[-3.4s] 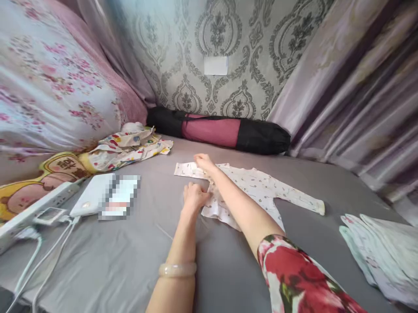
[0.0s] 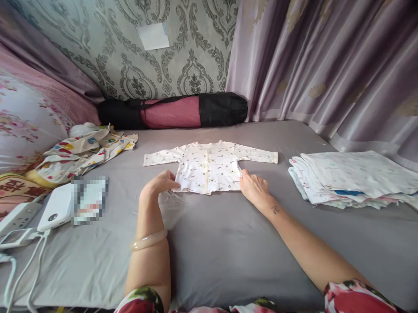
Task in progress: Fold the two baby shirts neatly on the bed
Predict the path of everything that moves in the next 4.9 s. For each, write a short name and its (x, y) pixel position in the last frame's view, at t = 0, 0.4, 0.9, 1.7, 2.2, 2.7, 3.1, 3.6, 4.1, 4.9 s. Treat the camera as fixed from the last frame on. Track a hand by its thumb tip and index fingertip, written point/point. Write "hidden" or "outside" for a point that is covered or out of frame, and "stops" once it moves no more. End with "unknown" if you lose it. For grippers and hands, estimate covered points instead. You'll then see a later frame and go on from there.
left hand: (178, 188)/(175, 182) (173, 189)/(173, 182) (178, 191)/(173, 190) (173, 191)/(171, 192) (172, 192)/(169, 193) (217, 176)/(220, 175) (226, 182)/(224, 172) (198, 174)/(199, 166) (200, 174)/(200, 166) (213, 178)/(213, 169)
right hand: (244, 178)/(244, 177) (247, 178)/(244, 178) (243, 184)/(247, 186) (249, 186)/(247, 186) (254, 187)/(252, 188) (243, 159)/(237, 159) (242, 158)/(238, 159) (213, 169)/(215, 160) (203, 203)/(202, 185) unknown

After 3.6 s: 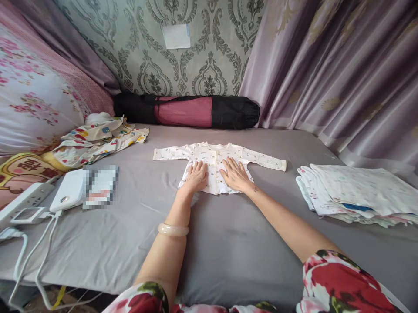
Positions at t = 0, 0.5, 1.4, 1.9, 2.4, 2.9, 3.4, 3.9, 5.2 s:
left hand: (205, 174)/(206, 165) (207, 174)/(207, 166) (220, 179)/(220, 170) (219, 179)/(220, 170) (224, 173)/(224, 171) (243, 159)/(242, 151) (248, 161)/(243, 149) (244, 158)/(239, 145) (216, 146)/(215, 148)
right hand: (220, 170)/(223, 161) (210, 201)/(210, 184) unknown

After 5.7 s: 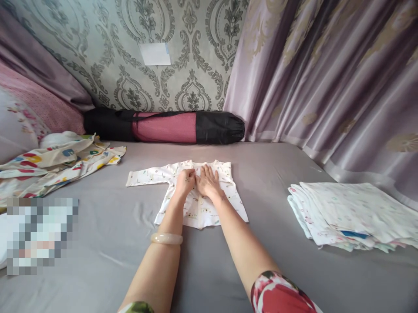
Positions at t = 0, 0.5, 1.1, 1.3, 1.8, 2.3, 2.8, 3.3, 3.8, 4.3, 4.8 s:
left hand: (194, 174)/(197, 172) (193, 176)/(195, 171) (193, 176)/(196, 171) (193, 176)/(196, 171) (190, 176)/(195, 170) (180, 170)/(178, 165) (141, 176)/(133, 175) (138, 179)/(130, 179) (140, 180)/(138, 180) (138, 164)/(133, 166) (160, 152)/(154, 150)
right hand: (198, 175)/(203, 167) (214, 172)/(221, 166) (238, 167)/(234, 163) (232, 168)/(230, 166) (230, 171)/(228, 166) (208, 169)/(217, 163) (206, 171)/(218, 165) (183, 181)/(191, 169) (181, 172)/(182, 173) (168, 179)/(175, 165) unknown

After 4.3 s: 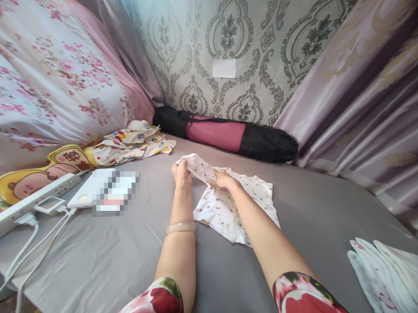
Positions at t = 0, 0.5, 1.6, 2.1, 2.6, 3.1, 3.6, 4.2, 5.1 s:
left hand: (187, 160)/(183, 160) (210, 155)/(204, 151) (224, 180)/(226, 167) (217, 184)/(219, 170) (236, 183)/(238, 175) (235, 184)/(234, 177) (233, 182)/(228, 173) (234, 181)/(227, 174) (236, 186)/(233, 180)

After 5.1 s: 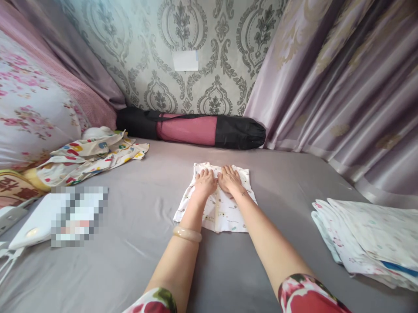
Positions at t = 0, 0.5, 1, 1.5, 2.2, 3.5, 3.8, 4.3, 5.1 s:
white patterned long-sleeve baby shirt: (219, 197) (219, 197) (219, 197) (219, 197) (220, 201) (223, 182) (222, 179) stops
left hand: (216, 179)/(213, 173) (212, 176)/(208, 170) (217, 177)/(210, 169) (209, 172)/(204, 164) (191, 215)/(187, 195) (194, 172)/(197, 171) (195, 169)/(200, 165) (195, 168)/(195, 168) (192, 167)/(190, 164)
right hand: (220, 173)/(222, 168) (216, 175)/(216, 168) (227, 177)/(230, 170) (251, 185)/(253, 181) (257, 225)/(250, 217) (254, 181)/(250, 175) (250, 174)/(247, 169) (248, 173)/(247, 174) (251, 174)/(249, 173)

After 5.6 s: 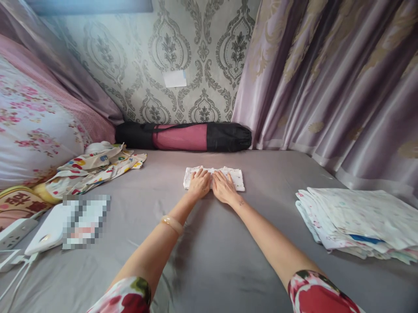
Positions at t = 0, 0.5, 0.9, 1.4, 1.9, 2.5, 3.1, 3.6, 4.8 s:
left hand: (210, 179)/(212, 175) (210, 178)/(210, 172) (208, 177)/(204, 170) (204, 175)/(198, 170) (195, 175)/(195, 169) (197, 175)/(193, 171) (202, 176)/(198, 171) (210, 176)/(206, 170) (210, 177)/(210, 172)
right hand: (214, 181)/(211, 174) (213, 179)/(211, 171) (217, 177)/(220, 170) (223, 175)/(232, 171) (229, 176)/(232, 169) (229, 176)/(235, 171) unknown

